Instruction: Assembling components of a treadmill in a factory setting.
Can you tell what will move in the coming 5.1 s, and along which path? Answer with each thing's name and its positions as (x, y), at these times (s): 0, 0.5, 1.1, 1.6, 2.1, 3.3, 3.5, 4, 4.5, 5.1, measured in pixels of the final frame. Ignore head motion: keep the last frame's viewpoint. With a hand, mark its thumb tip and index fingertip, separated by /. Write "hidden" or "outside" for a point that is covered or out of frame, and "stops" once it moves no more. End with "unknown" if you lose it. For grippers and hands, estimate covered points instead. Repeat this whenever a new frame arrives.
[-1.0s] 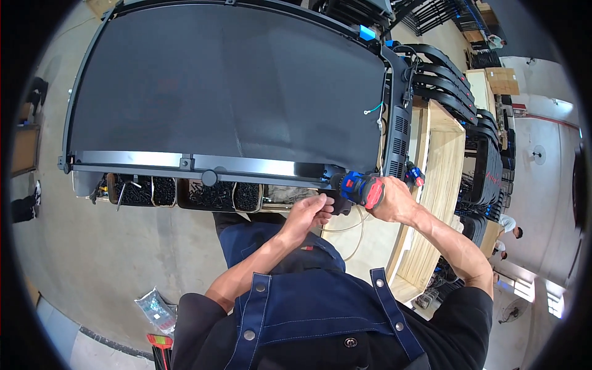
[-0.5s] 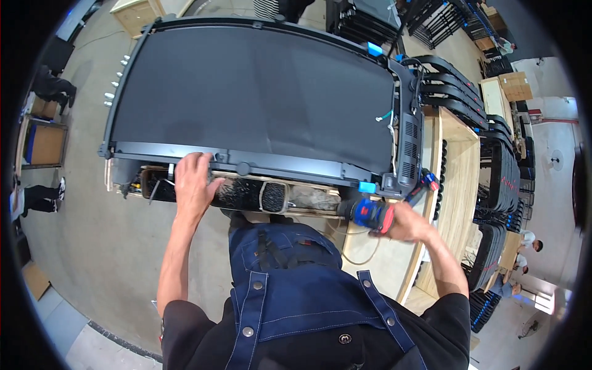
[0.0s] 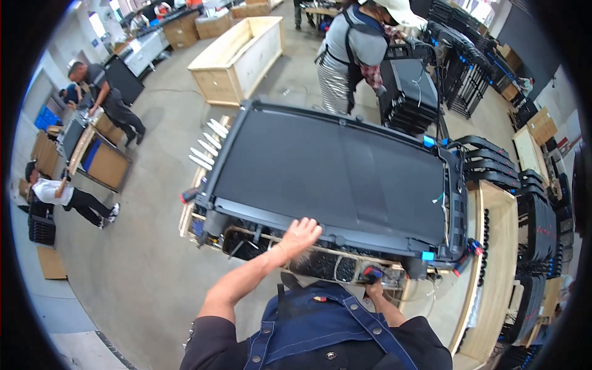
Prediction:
assembled black treadmill base: (331, 180) (333, 181) (233, 211) (159, 207) (134, 182) (96, 166) (95, 155) (92, 153) (91, 154) (107, 162)
left hand: (314, 235)/(315, 232) (310, 231)/(311, 227) (159, 279)/(150, 266) (68, 277)/(54, 247) (60, 179)/(70, 169) (86, 189)/(90, 188) (88, 186)/(91, 185) (88, 182)/(91, 181) (95, 185)/(97, 186) (135, 226)/(139, 227)
right hand: (367, 286)/(379, 277) (356, 229)/(347, 233) (311, 196)/(304, 204) (210, 205)/(208, 214) (164, 177)/(162, 187) (114, 131)/(114, 138) (112, 129)/(111, 134) (109, 135)/(113, 138) (69, 151)/(72, 155) (28, 242)/(30, 244)

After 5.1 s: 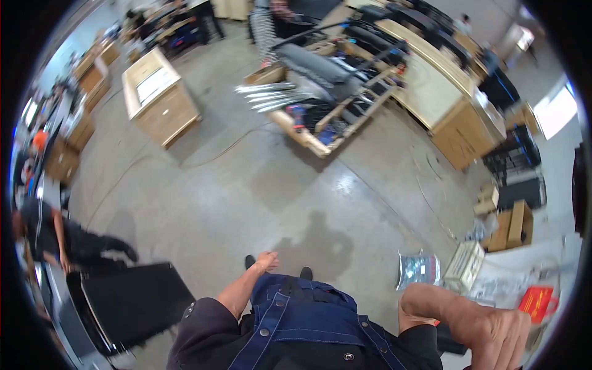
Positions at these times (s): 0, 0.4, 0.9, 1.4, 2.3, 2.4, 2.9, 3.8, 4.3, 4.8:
black metal support bar: hidden hidden hidden hidden (412, 79) (412, 76) (367, 40) (360, 62) hidden hidden
left hand: (277, 253)/(277, 255) (300, 215)/(298, 218) (340, 147)/(339, 152) (383, 200)/(384, 203) (378, 111)/(374, 116) (379, 100)/(374, 105) (353, 13)/(348, 20) (362, 42)/(364, 47) (365, 46)/(367, 50) (363, 51)/(367, 56)

